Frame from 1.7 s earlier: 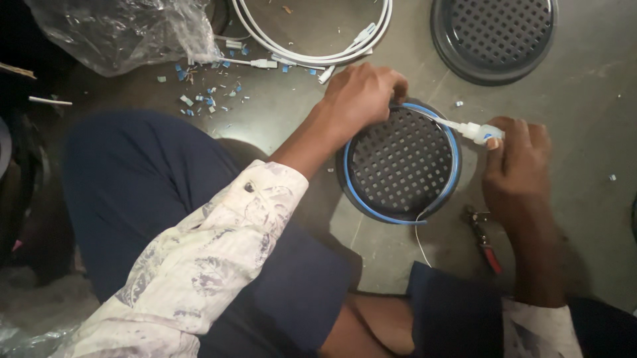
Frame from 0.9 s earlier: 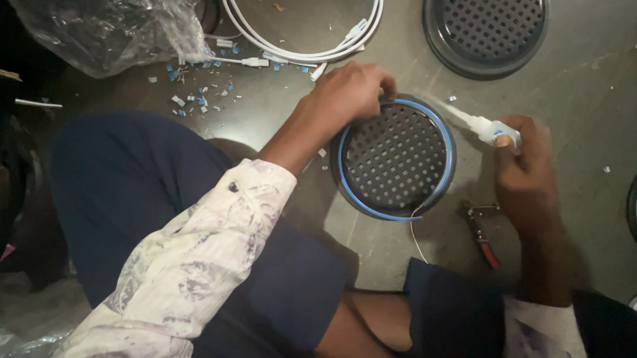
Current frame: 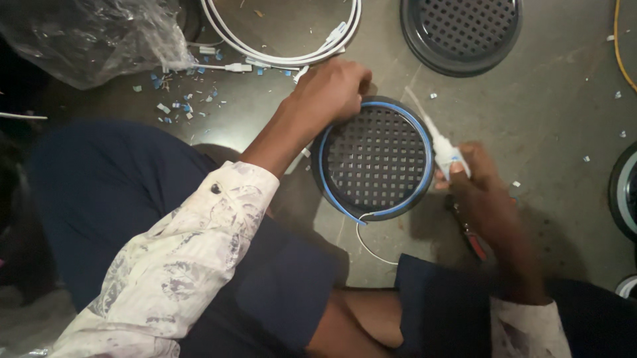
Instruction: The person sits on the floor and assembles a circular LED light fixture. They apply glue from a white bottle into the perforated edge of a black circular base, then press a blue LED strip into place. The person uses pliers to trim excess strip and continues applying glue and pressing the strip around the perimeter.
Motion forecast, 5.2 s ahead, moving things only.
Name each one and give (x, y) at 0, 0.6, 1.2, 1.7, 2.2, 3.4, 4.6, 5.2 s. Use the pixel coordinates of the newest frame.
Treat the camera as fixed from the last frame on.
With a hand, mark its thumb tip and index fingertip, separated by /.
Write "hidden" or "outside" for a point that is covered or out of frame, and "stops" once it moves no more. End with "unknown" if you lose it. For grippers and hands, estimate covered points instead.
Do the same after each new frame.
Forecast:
white glue bottle with long nozzle: (448, 156) (473, 142) (501, 126) (498, 133) (498, 133) (498, 133) (500, 137) (498, 127)
left hand: (355, 96)/(363, 87) (355, 110)/(380, 96) (347, 113)/(357, 90) (336, 119)/(335, 102) (364, 98)/(360, 93) (362, 110)/(386, 97) (356, 109)/(371, 103) (357, 109)/(378, 97)
right hand: (454, 162)/(448, 154) (481, 150)/(479, 139) (493, 135)/(512, 121) (479, 162)/(498, 159) (432, 173)/(445, 183) (430, 145)/(421, 122) (487, 144)/(494, 137) (489, 142)/(509, 120)

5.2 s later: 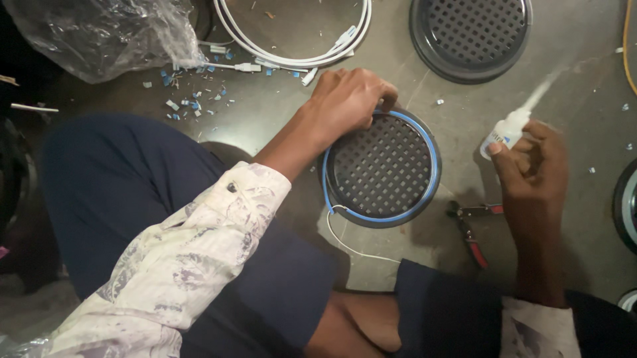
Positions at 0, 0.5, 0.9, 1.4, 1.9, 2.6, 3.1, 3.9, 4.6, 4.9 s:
white glue bottle with long nozzle: (507, 132) (471, 149) (461, 146) (464, 144) (479, 149) (510, 135) stops
left hand: (366, 111)/(388, 99) (370, 105)/(387, 100) (370, 108)/(387, 101) (369, 108)/(389, 102) (366, 107)/(385, 102) (366, 114)/(387, 101) (364, 128)/(385, 100) (375, 111)/(375, 95) (379, 111)/(409, 99) (374, 109)/(404, 100)
right hand: (496, 147)/(517, 126) (473, 160)/(483, 139) (469, 157)/(473, 139) (472, 155)/(474, 139) (484, 159)/(488, 140) (498, 145)/(519, 129) (501, 159)/(506, 165) (439, 171)/(447, 196) (453, 157)/(454, 136) (452, 154)/(452, 136)

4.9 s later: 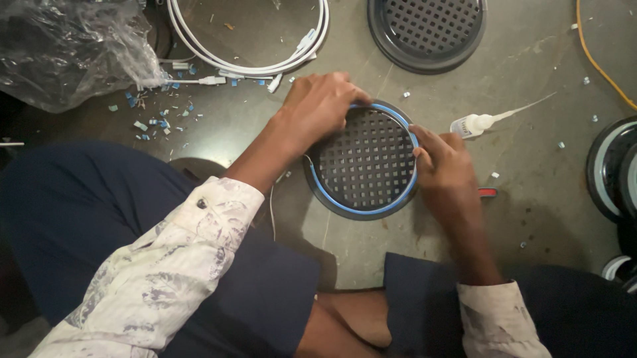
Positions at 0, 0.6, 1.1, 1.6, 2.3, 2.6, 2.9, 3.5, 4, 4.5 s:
white glue bottle with long nozzle: (472, 125) (473, 127) (473, 116) (445, 130) (437, 122) (437, 121) (454, 124) (472, 118) (468, 124) (468, 124)
left hand: (340, 111)/(368, 99) (343, 106)/(366, 96) (337, 111)/(361, 99) (335, 111)/(359, 100) (337, 109)/(359, 97) (337, 109)/(359, 96) (337, 112)/(358, 98) (338, 113)/(358, 99) (342, 119)/(360, 94) (350, 125)/(362, 103)
right hand: (420, 148)/(419, 130) (460, 138)/(484, 116) (466, 130)/(480, 106) (458, 139)/(454, 121) (452, 132)/(449, 118) (456, 133)/(450, 117) (472, 134)/(468, 119) (465, 129)/(488, 111) (463, 145)/(492, 130) (407, 173)/(421, 190)

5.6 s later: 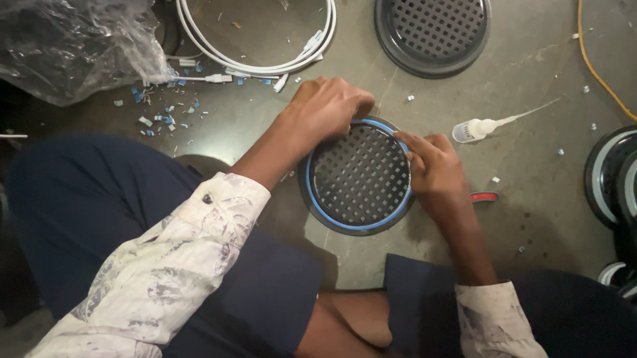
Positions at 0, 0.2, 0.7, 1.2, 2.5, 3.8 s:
white glue bottle with long nozzle: (474, 129) (474, 129) (474, 129) (475, 122) (440, 143) (473, 127)
right hand: (412, 154)/(400, 133) (413, 153)/(399, 133) (463, 160)/(492, 160) (461, 135)/(469, 110) (440, 151)/(448, 129) (459, 144)/(485, 126)

